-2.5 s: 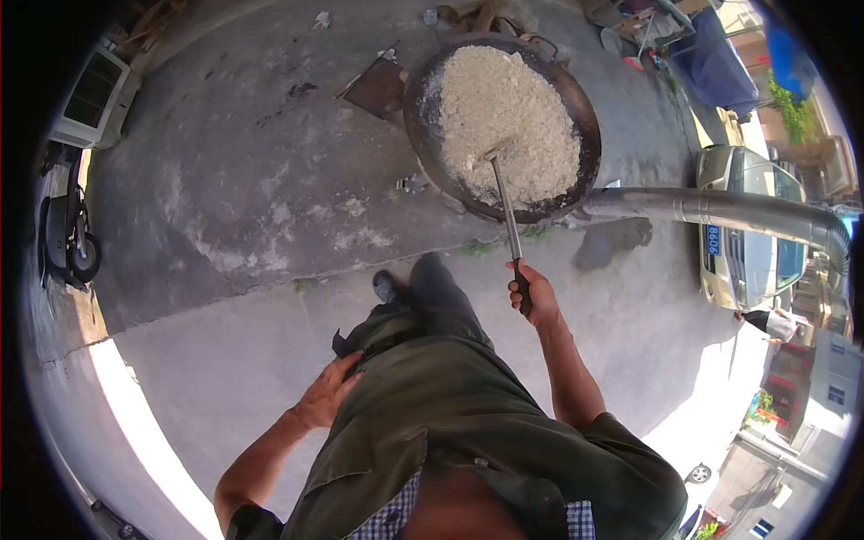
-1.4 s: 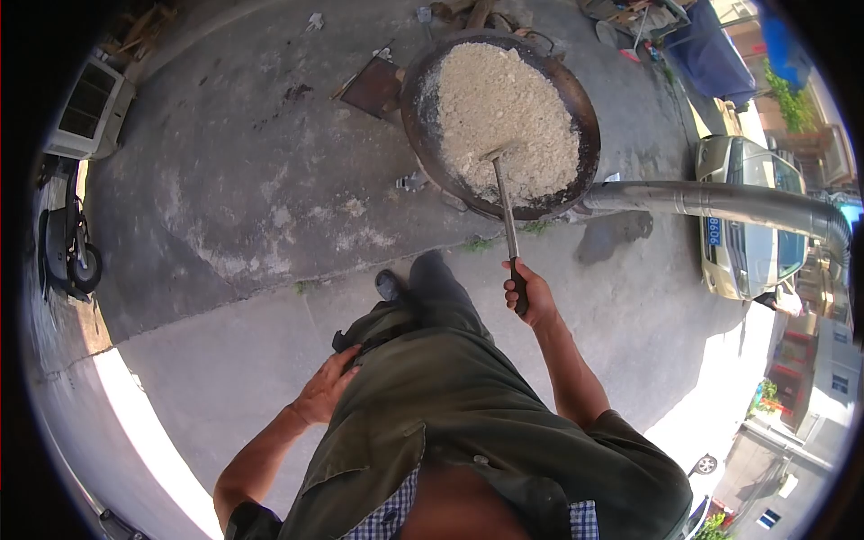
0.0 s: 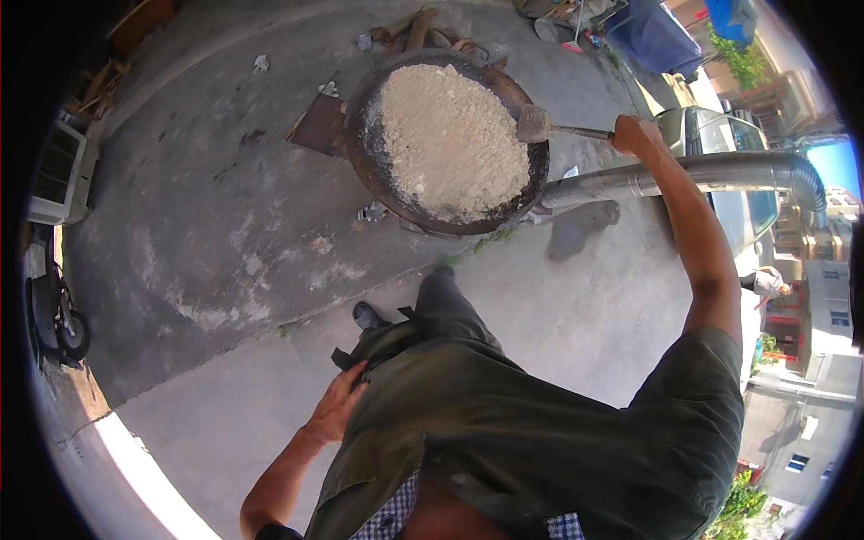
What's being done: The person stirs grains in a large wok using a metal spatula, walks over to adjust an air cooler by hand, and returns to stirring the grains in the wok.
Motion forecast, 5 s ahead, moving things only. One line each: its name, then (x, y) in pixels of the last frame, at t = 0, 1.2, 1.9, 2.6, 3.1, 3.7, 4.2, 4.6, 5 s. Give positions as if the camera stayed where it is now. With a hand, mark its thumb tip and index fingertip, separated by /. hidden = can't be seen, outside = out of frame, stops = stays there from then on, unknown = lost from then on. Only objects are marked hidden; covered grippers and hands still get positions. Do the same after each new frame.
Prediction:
long metal spatula: (570, 130) (509, 140) (543, 173) (499, 83) (527, 117) (462, 68) (519, 111) (531, 110) (475, 97)
left hand: (372, 416)/(368, 380) (478, 379)/(474, 351) (414, 396)/(423, 356) (462, 395)/(447, 370) (461, 373)/(464, 342) (480, 388)/(467, 358) (462, 380)/(462, 341) (464, 384)/(462, 349) (460, 376)/(460, 341)
right hand: (618, 141)/(623, 136) (546, 166)/(547, 160) (565, 228)/(567, 222) (537, 95)/(535, 93) (593, 135)/(584, 126) (512, 66)/(513, 65) (578, 121)/(577, 115) (558, 119)/(563, 124) (525, 122)/(515, 110)

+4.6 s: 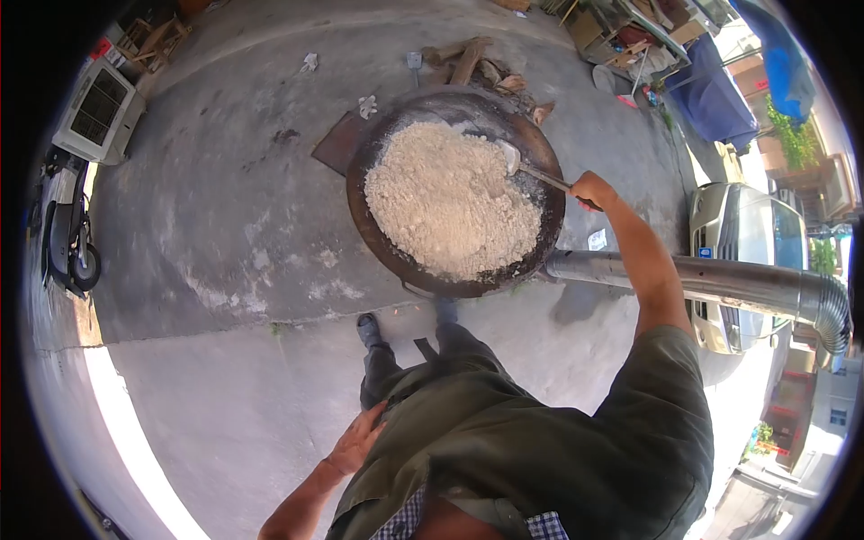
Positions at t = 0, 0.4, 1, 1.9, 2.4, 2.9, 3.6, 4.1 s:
long metal spatula: (543, 175) (474, 157) (532, 177) (524, 231) (504, 203) (549, 216) (525, 251) (476, 222)
left hand: (390, 447)/(392, 418) (387, 440)/(392, 410) (370, 440)/(371, 411) (385, 444)/(386, 413) (403, 435)/(402, 399) (377, 429)/(386, 403) (375, 454)/(379, 413) (402, 446)/(408, 417)
right hand: (571, 191)/(576, 198) (525, 194)/(518, 178) (574, 219)/(574, 210) (539, 252)/(549, 252) (518, 221)/(510, 227) (562, 271)/(554, 273) (568, 267)/(567, 269) (474, 243)/(478, 248)

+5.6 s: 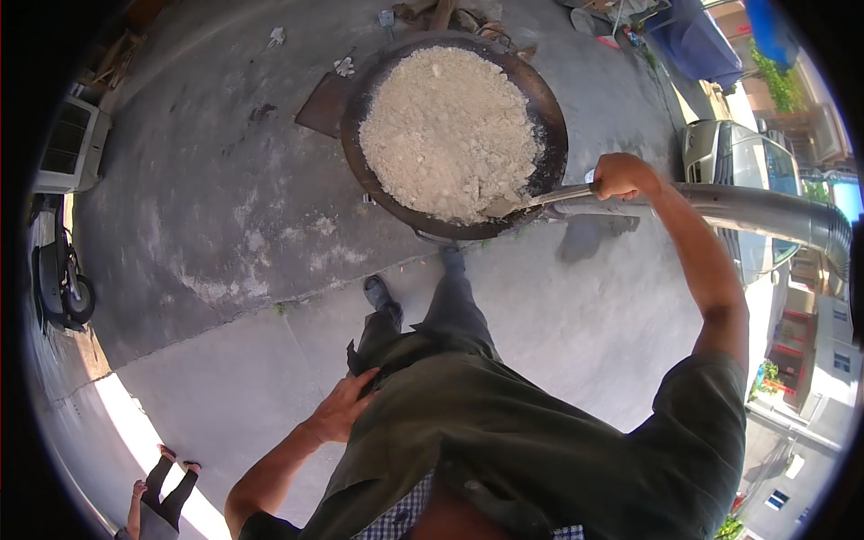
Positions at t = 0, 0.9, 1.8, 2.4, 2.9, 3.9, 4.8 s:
long metal spatula: (551, 197) (495, 183) (553, 223) (455, 184) (493, 177) (499, 140) (504, 200)
left hand: (377, 428)/(385, 390) (377, 424)/(386, 387) (363, 420)/(376, 382) (397, 420)/(403, 385) (369, 422)/(380, 387) (358, 424)/(371, 385) (353, 414)/(367, 376)
right hand: (604, 194)/(607, 194) (516, 225)/(501, 228) (605, 254)/(609, 254) (462, 208)/(469, 206) (509, 226)/(494, 237) (505, 175)/(497, 194) (546, 254)/(551, 274)

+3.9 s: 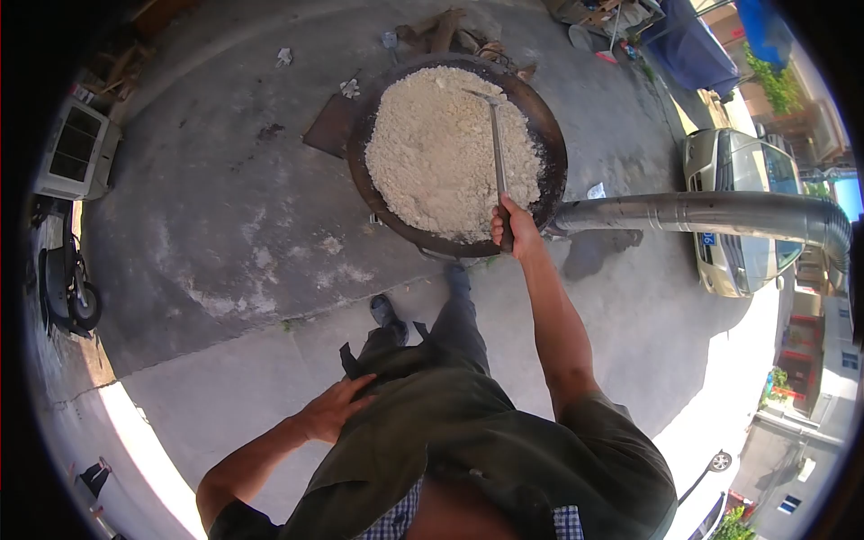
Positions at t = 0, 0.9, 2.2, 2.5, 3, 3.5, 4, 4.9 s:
long metal spatula: (498, 159) (504, 217) (492, 214) (465, 187) (516, 214) (515, 211) (427, 205) (454, 173)
left hand: (362, 434)/(376, 396) (358, 424)/(371, 388) (385, 436)/(391, 400) (402, 421)/(412, 388) (390, 411)/(398, 379) (308, 383)/(331, 339) (337, 417)/(343, 370) (201, 338)/(227, 309)
right hand: (505, 193)/(498, 212) (545, 268)/(551, 287) (524, 229)/(528, 225) (475, 213)/(479, 220) (535, 259)/(525, 281) (579, 254)/(590, 269) (436, 235)/(446, 241) (442, 220)/(424, 221)

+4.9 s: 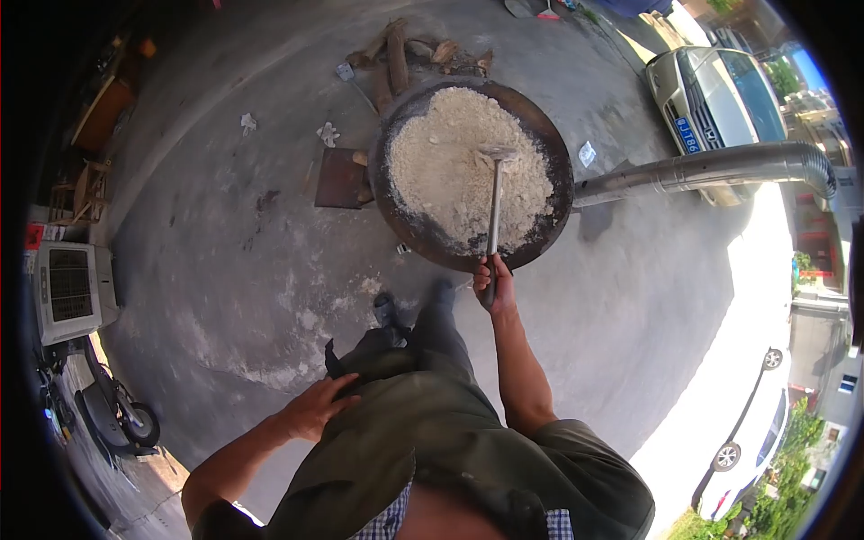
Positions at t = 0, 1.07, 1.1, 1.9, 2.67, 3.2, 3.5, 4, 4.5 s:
long metal spatula: (495, 209) (494, 233) (502, 237) (492, 203) (435, 181) (480, 217) (442, 204) (418, 186) (427, 166)
left hand: (339, 432)/(358, 400) (330, 419)/(348, 381) (330, 420)/(347, 382) (338, 424)/(357, 385) (340, 423)/(360, 384) (332, 423)/(353, 383) (333, 428)/(354, 389) (344, 432)/(362, 393) (346, 434)/(359, 402)
right hand: (499, 252)/(486, 260) (539, 269)/(548, 280) (551, 266)/(561, 275) (504, 237)/(495, 250) (442, 207)/(449, 222) (515, 261)/(520, 275) (472, 225)/(486, 236) (430, 215)/(439, 231) (435, 192)/(446, 208)

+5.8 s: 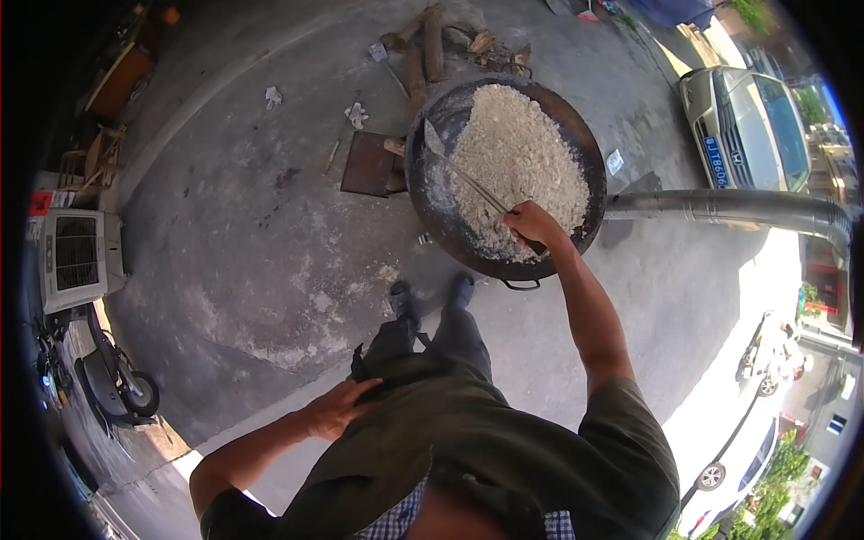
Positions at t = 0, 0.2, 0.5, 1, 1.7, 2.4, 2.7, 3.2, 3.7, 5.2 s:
long metal spatula: (477, 186) (483, 157) (487, 212) (485, 201) (488, 189) (515, 238) (497, 209) (498, 223) (507, 232) (521, 238)
left hand: (360, 436)/(382, 403) (365, 432)/(386, 406) (360, 430)/(381, 401) (361, 424)/(384, 392) (358, 413)/(383, 391) (358, 412)/(380, 388) (359, 412)/(385, 390) (361, 421)/(384, 395) (364, 431)/(387, 405) (523, 451)/(524, 430)
right hand: (501, 216)/(511, 230) (492, 190)/(500, 205) (525, 240)/(538, 250) (518, 227)/(532, 239) (519, 223)/(530, 231) (561, 255)/(577, 259) (530, 237)/(542, 245) (533, 247)/(545, 255) (555, 252)/(567, 256) (536, 269)/(527, 281)

